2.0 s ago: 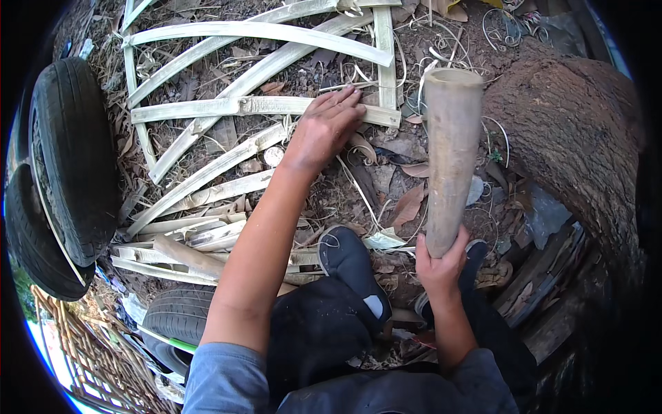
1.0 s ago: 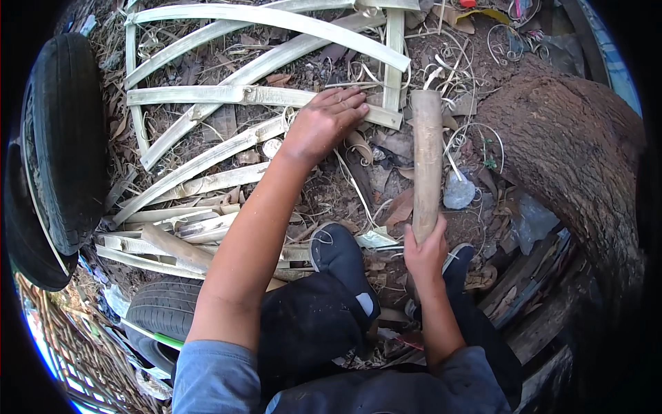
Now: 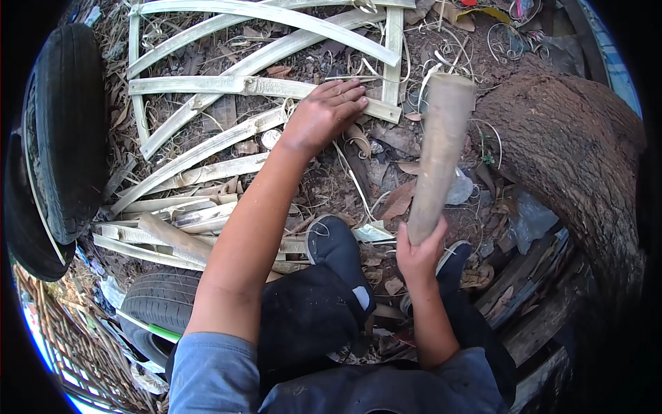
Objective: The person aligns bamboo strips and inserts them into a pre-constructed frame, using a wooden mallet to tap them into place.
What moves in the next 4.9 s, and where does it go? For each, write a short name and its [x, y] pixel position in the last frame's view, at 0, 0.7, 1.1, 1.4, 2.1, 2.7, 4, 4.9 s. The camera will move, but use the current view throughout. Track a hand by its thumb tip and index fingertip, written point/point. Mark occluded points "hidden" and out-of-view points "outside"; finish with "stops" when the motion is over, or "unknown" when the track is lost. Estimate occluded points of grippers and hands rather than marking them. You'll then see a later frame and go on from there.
thick wooden mallet pole: [437, 174] [413, 191] [411, 187] [427, 185] [401, 238] [291, 394] [186, 262] [109, 249]
left hand: [356, 113]/[364, 101] [353, 118]/[363, 104] [357, 111]/[366, 98] [356, 112]/[367, 98] [271, 249]/[274, 218] [302, 289]/[301, 249] [233, 282]/[253, 244] [109, 245]/[117, 223]
right hand: [400, 226]/[430, 206] [399, 239]/[426, 219] [402, 235]/[425, 213] [402, 240]/[433, 221] [28, 271]/[26, 187] outside/[311, 402] [282, 359]/[281, 293] [330, 312]/[334, 274]

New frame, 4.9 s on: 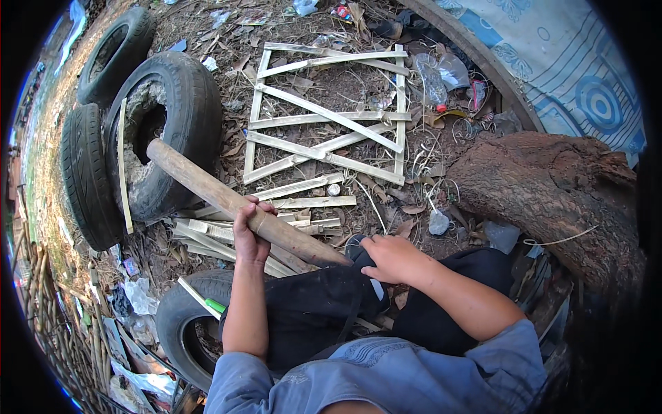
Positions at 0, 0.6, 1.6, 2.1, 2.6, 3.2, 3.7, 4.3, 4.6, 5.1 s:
thick wooden mallet pole: [243, 210] [236, 212] [195, 219] [188, 208] [190, 200] [198, 205] [239, 191] [260, 217] [263, 224] [265, 225]
left hand: [251, 205]/[254, 199] [249, 209]/[251, 201] [206, 214]/[199, 204] [207, 204]/[202, 195] [211, 196]/[205, 189] [219, 203]/[214, 192] [258, 222]/[246, 215] [258, 244]/[244, 229] [262, 247]/[249, 232] [265, 247]/[252, 234]
right hand: [366, 271]/[369, 247] [375, 277]/[383, 262] [399, 176]/[402, 179] [401, 183]/[404, 185] [403, 181]/[405, 184] [404, 145]/[400, 138] [399, 138]/[394, 127] [394, 138]/[390, 122] [391, 135]/[391, 125] [397, 130]/[393, 117]

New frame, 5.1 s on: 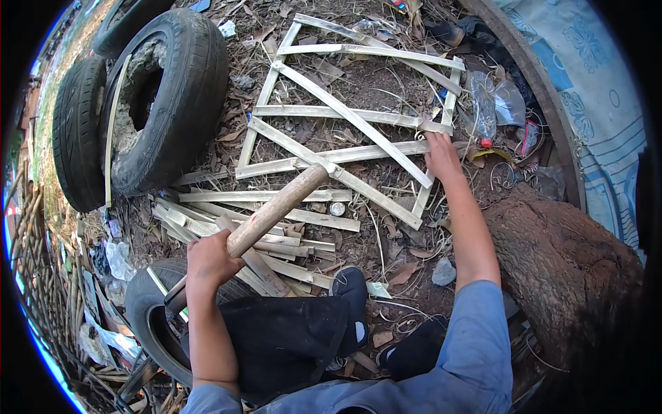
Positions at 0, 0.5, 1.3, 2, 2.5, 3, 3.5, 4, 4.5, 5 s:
thick wooden mallet pole: [246, 236] [244, 246] [245, 247] [265, 268] [273, 280] [273, 279] [275, 279] [276, 284] [280, 290] [280, 290]
left hand: [241, 262]/[230, 243] [242, 268]/[232, 251] [244, 269]/[233, 249] [257, 287]/[250, 265] [263, 298]/[260, 279] [261, 296]/[258, 276] [263, 297]/[259, 276] [263, 297]/[263, 282] [266, 303]/[266, 288] [267, 302]/[267, 288]
right hand: [428, 153]/[428, 136] [430, 153]/[430, 136] [436, 163]/[433, 154] [442, 171]/[434, 153] [442, 169]/[436, 156] [433, 157]/[436, 156] [431, 158]/[434, 160] [430, 183]/[436, 172] [421, 180]/[434, 171] [422, 181]/[432, 175]

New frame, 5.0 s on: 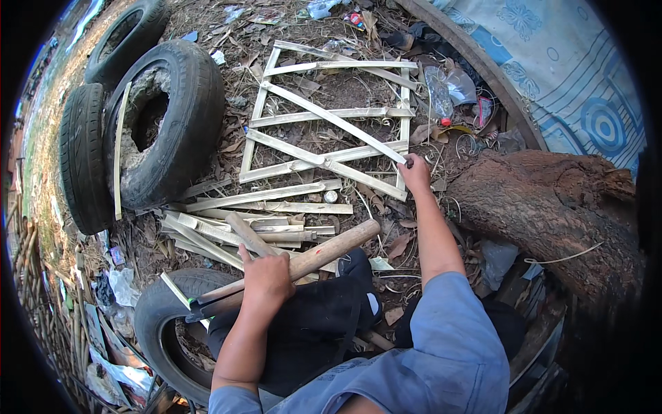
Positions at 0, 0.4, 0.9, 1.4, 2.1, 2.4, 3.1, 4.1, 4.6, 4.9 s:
thick wooden mallet pole: [293, 268] [290, 270] [285, 273] [296, 270] [301, 271] [295, 276] [286, 284] [305, 285] stops
left hand: [283, 281]/[281, 268] [288, 284]/[283, 268] [288, 285]/[285, 269] [288, 285]/[285, 271] [288, 284]/[285, 269] [294, 284]/[292, 269] [300, 291]/[297, 277] [301, 288]/[300, 278] [302, 291]/[300, 279] [303, 295]/[301, 280]
right hand: [398, 165]/[406, 159] [400, 165]/[407, 159] [399, 165]/[406, 159] [398, 165]/[405, 159] [399, 170]/[408, 154] [437, 186]/[431, 161] [401, 278]/[395, 244] [415, 280]/[409, 245] [417, 285]/[411, 247] [420, 286]/[416, 247]

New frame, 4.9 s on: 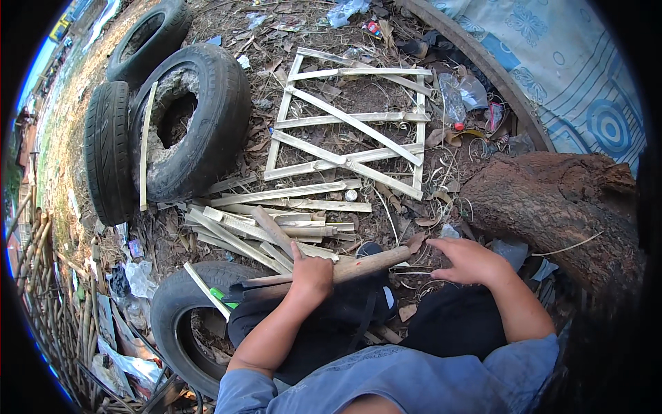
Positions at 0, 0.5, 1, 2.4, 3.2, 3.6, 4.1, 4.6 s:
thick wooden mallet pole: [331, 273] [338, 269] [333, 247] [313, 238] stops
left hand: [324, 286]/[323, 272] [330, 285]/[328, 267] [318, 260]/[321, 247] [371, 163]/[360, 143] [392, 117]/[386, 101] [348, 231]/[339, 212] [275, 309]/[260, 293] [277, 302]/[263, 287]
right hand: [435, 277]/[432, 241] [428, 255]/[426, 224] [421, 69]/[424, 57] [424, 121]/[427, 113] [424, 87]/[422, 79] [420, 81]/[420, 73] [420, 85]/[423, 85] [427, 107]/[431, 106]

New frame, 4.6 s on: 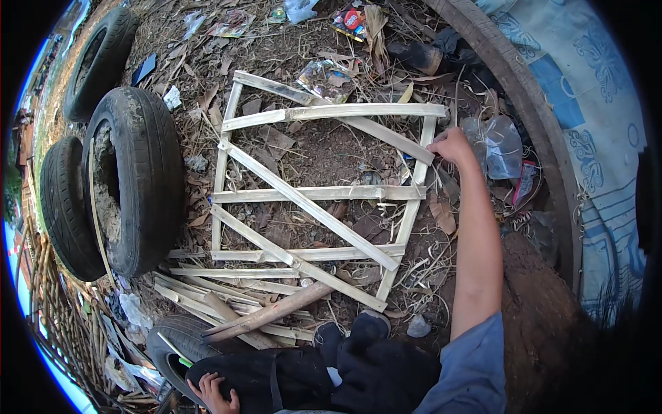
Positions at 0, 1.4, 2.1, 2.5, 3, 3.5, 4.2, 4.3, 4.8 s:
right hand: [428, 151]/[436, 147] [431, 178]/[428, 164] [437, 124]/[440, 99] [419, 141]/[426, 111] [423, 145]/[428, 112] [423, 147]/[429, 114] [403, 183]/[404, 153] [386, 215]/[388, 194] [392, 254]/[395, 239]

